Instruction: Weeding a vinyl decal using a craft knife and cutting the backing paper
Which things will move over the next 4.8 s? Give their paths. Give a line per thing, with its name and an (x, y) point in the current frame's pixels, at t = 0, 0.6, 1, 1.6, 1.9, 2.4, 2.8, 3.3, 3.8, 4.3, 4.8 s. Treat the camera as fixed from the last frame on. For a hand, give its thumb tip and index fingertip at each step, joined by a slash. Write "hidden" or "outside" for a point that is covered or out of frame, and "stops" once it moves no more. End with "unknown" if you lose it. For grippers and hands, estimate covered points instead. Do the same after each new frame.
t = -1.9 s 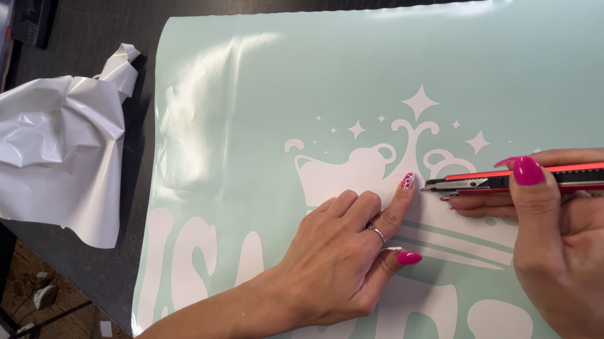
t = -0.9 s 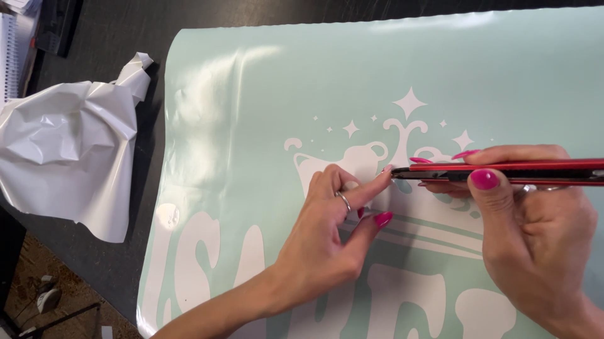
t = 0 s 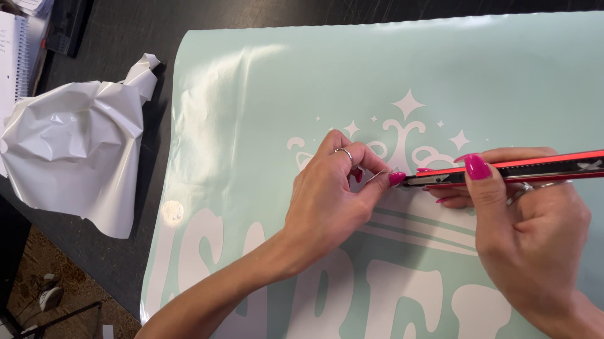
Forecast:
red and black craft knife: (514, 171) (518, 170) (519, 171) (516, 170) (514, 166) (548, 153) (539, 139) (481, 182) (473, 182) (478, 181) (492, 180)
bunch of small white vinyl scraps: (370, 179) (372, 171) (365, 169) (366, 168) (367, 168) (357, 164) (288, 239) (288, 264) (267, 253) (337, 278) (382, 273)
left hand: (394, 176)/(388, 181) (396, 175)/(382, 181) (393, 171)/(371, 183) (394, 172)/(368, 184) (395, 172)/(369, 183) (363, 160)/(355, 138) (290, 224)/(293, 217) (289, 247)/(319, 224) (272, 249)/(307, 209) (342, 269)/(347, 195) (391, 269)/(388, 191)
right hand: (476, 161)/(478, 243) (471, 162)/(466, 222) (468, 162)/(464, 219) (465, 162)/(455, 210) (473, 162)/(465, 230) (558, 138)/(538, 137) (578, 153)/(526, 137) (476, 163)/(473, 169) (470, 165)/(470, 170) (466, 162)/(471, 169) (465, 162)/(470, 178)

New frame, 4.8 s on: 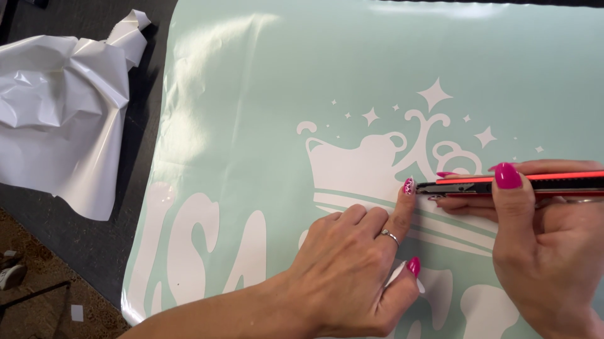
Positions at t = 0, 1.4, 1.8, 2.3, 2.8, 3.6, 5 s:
red and black craft knife: (530, 185) (566, 166) (492, 114) (477, 148) (471, 160) (475, 144) (478, 142)
bunch of small white vinyl scraps: (401, 276) (328, 275) (320, 220) (315, 225) (317, 229) (344, 220) (367, 203)
left hand: (413, 272)/(410, 188) (335, 256)/(331, 261) (332, 219)/(339, 222) (325, 221)/(338, 196) (325, 228)/(346, 173) (351, 222)/(352, 152) (378, 207)/(380, 138)
right hand: (503, 164)/(503, 181) outside/(583, 136) (475, 101)/(477, 100) (472, 135)/(467, 139) (467, 145)/(464, 152) (441, 127)/(424, 158) (447, 121)/(441, 142)

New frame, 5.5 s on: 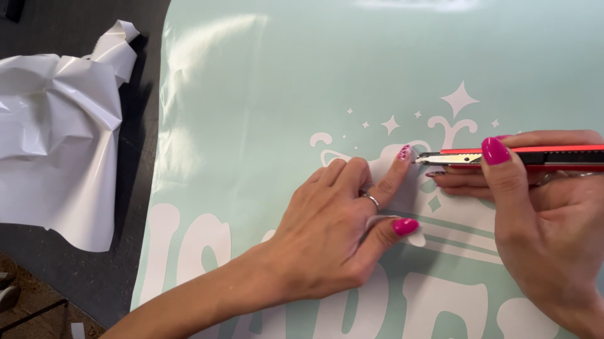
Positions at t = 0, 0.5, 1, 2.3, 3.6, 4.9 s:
red and black craft knife: (533, 158) (536, 161) (534, 161) (546, 157) (533, 167) (490, 173)
bunch of small white vinyl scraps: (401, 229) (395, 228) (394, 227) (362, 155) (374, 153) (251, 256)
left hand: (407, 221)/(411, 152) (404, 224)/(411, 154) (408, 226)/(410, 157) (379, 153)/(388, 153) (374, 151)/(366, 165) (244, 235)/(263, 256)
right hand: (490, 139)/(470, 169) (485, 144)/(471, 169) (488, 143)/(480, 168) (490, 142)/(496, 142) (482, 148)/(489, 155) (482, 156)/(474, 163)

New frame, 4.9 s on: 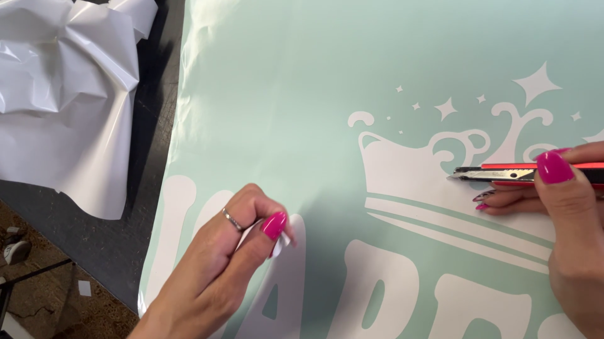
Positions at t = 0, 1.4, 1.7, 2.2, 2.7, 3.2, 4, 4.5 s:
red and black craft knife: (562, 174) (590, 178) (592, 178) outside outside outside (575, 181) (562, 184)
bunch of small white vinyl scraps: (278, 243) (331, 206) (373, 203) (404, 179) hidden hidden (362, 175) (354, 159)
left hand: (273, 220)/(290, 244) (350, 195)/(359, 216) (394, 194)/(346, 221) (438, 217)/(395, 168) (374, 139)/(391, 185) (436, 176)/(409, 168) (395, 172)/(379, 190) (388, 170)/(369, 181)
right hand: (557, 154)/(540, 162) (547, 149)/(545, 159) (535, 157)/(520, 179) (546, 153)/(551, 164) (526, 164)/(503, 194) (522, 163)/(508, 228) (491, 176)/(473, 188) (475, 185)/(479, 196)

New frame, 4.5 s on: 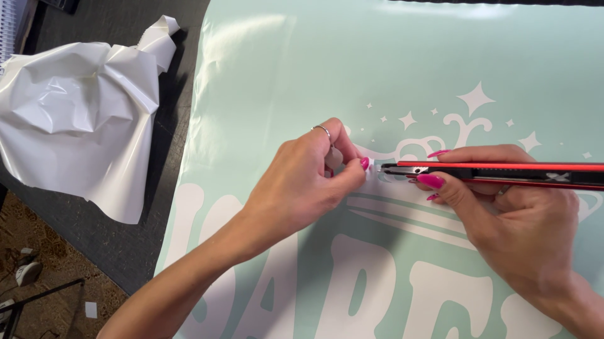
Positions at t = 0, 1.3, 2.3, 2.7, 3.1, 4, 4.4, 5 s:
red and black craft knife: (498, 173) (460, 168) (461, 175) (467, 174) (463, 173) (521, 180) outside (93, 169)
bunch of small white vinyl scraps: (334, 159) (284, 179) (257, 166) (278, 162) (322, 169) (352, 165) (191, 251) (25, 93)
left hand: (361, 167)/(346, 176) (314, 184)/(292, 195) (254, 157)/(267, 164) (274, 167)/(302, 152) (320, 171)/(329, 177) (381, 218)/(379, 186) (223, 256)/(232, 199) (105, 138)/(76, 99)
right hand: (433, 178)/(439, 188) (424, 166)/(430, 158) (430, 166)/(432, 169) (433, 163)/(437, 169) (421, 169)/(421, 176) (453, 174)/(449, 175) outside (46, 179)/(74, 169)

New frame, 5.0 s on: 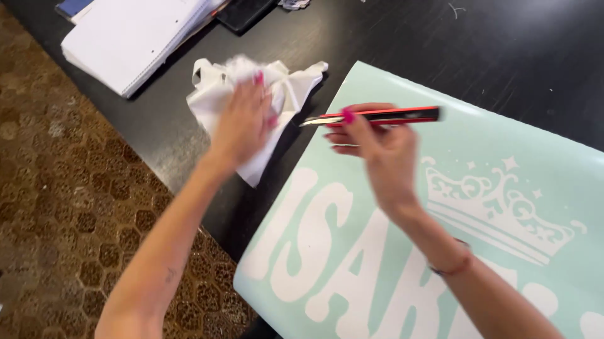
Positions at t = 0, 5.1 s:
mint green decal sheet with white crown and lettering: (462, 226) (592, 271)
left hand: (271, 113)/(267, 83) outside
right hand: (348, 114)/(342, 116) outside

